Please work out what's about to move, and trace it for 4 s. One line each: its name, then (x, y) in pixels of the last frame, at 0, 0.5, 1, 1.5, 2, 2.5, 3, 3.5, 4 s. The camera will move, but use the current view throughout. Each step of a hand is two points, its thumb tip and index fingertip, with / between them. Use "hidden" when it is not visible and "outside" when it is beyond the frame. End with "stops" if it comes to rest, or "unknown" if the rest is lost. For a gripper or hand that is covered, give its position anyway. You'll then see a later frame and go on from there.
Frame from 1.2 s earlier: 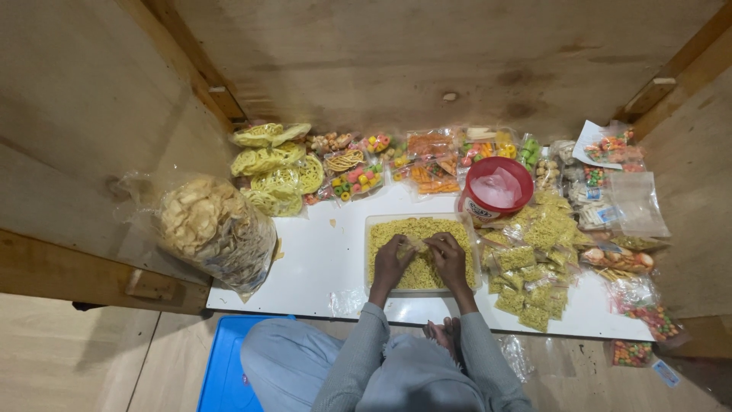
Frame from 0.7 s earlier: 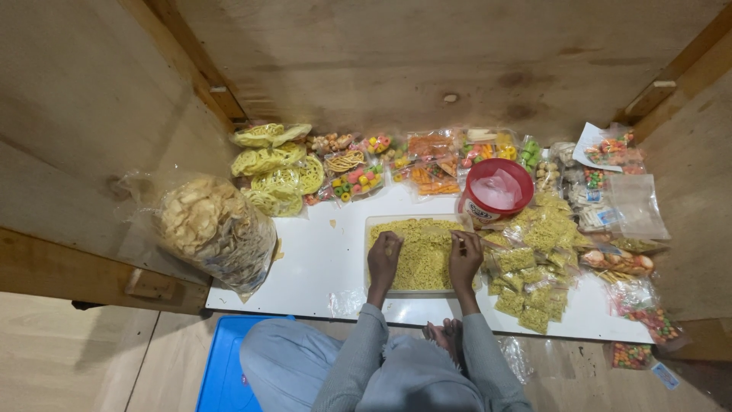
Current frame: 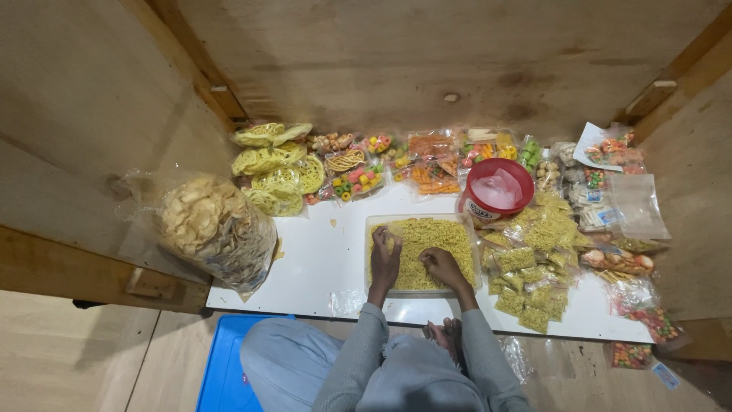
small clear plastic bag of yellow noodle snack: (392, 241) (422, 242) (429, 242) (420, 248) (420, 249) (420, 243) (419, 248) (417, 248) (410, 253)
left hand: (401, 237)/(386, 227) (409, 244)/(398, 230) (417, 254)/(409, 238) (419, 255)/(410, 240) (416, 256)/(408, 241) (407, 246)/(398, 235) (413, 255)/(406, 240) (407, 253)/(387, 236) (383, 242)/(392, 238)
right hand: (422, 261)/(417, 261) (442, 242)/(436, 240) (453, 236)/(447, 233) (437, 242)/(429, 243) (437, 243)/(428, 242) (453, 239)/(445, 236) (436, 246)/(426, 244) (449, 241)/(443, 238) (438, 250)/(431, 248)

